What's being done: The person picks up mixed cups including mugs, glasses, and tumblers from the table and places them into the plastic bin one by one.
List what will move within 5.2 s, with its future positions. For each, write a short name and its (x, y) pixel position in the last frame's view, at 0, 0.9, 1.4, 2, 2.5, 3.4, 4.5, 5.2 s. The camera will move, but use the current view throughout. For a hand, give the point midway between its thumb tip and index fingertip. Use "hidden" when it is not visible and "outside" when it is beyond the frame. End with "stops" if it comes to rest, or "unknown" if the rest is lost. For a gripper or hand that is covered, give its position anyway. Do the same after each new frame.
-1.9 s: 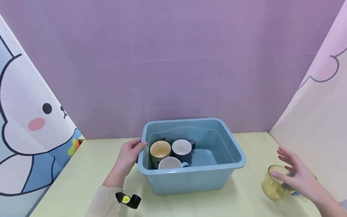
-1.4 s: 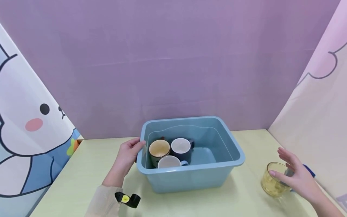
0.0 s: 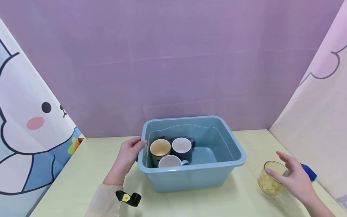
yellow transparent glass mug: (272, 178) (269, 178) (268, 177) (266, 175) (265, 170) (261, 162) (260, 152) (258, 146)
right hand: (272, 160) (268, 167) (266, 168) (264, 166) (262, 163) (257, 155) (255, 146) (252, 139)

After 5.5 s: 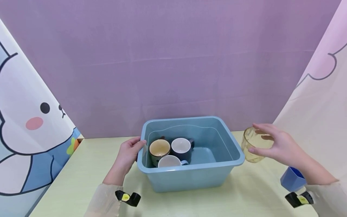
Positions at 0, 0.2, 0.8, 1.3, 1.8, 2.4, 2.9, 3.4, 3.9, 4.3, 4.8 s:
yellow transparent glass mug: (256, 144) (256, 143) (257, 139) (255, 136) (252, 133) (244, 131) (236, 132) (230, 134) (222, 139) (217, 141) (211, 144)
right hand: (250, 138) (250, 136) (250, 132) (249, 130) (246, 127) (238, 126) (230, 126) (224, 128) (216, 132) (211, 135) (205, 138)

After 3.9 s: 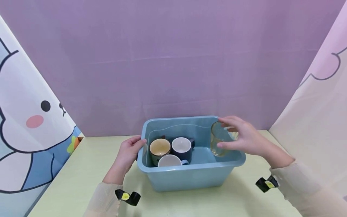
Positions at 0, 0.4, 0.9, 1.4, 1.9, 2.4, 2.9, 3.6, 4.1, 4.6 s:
yellow transparent glass mug: (223, 139) (218, 141) (212, 144) (205, 146) (201, 148) (197, 148) (193, 149) (193, 151) (195, 153) (195, 155)
right hand: (217, 132) (212, 135) (205, 138) (199, 141) (194, 143) (190, 143) (187, 145) (187, 148) (190, 152) (191, 154)

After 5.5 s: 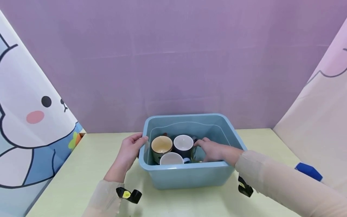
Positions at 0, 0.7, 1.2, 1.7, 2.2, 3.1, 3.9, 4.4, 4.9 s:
right hand: (195, 155) (197, 156) (200, 155) (199, 155) (198, 155) (196, 151) (198, 146) (202, 144) (207, 140)

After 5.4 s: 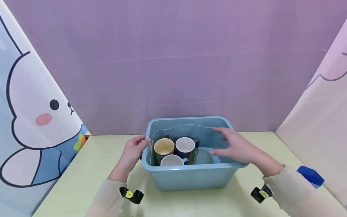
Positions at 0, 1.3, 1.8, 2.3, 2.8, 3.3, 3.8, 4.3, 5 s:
right hand: (211, 140) (228, 139) (235, 141) (242, 143) (250, 146) (258, 148) (267, 149) (276, 150) (291, 151)

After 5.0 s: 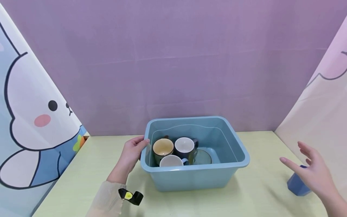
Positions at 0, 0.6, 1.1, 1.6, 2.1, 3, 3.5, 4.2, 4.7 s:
blue hexagonal cup: (301, 183) (301, 183) (301, 183) (301, 183) (301, 183) (303, 182) (303, 183) (295, 177) (289, 172)
right hand: (292, 151) (305, 153) (308, 156) (306, 160) (305, 162) (303, 168) (303, 166) (297, 162) (292, 157)

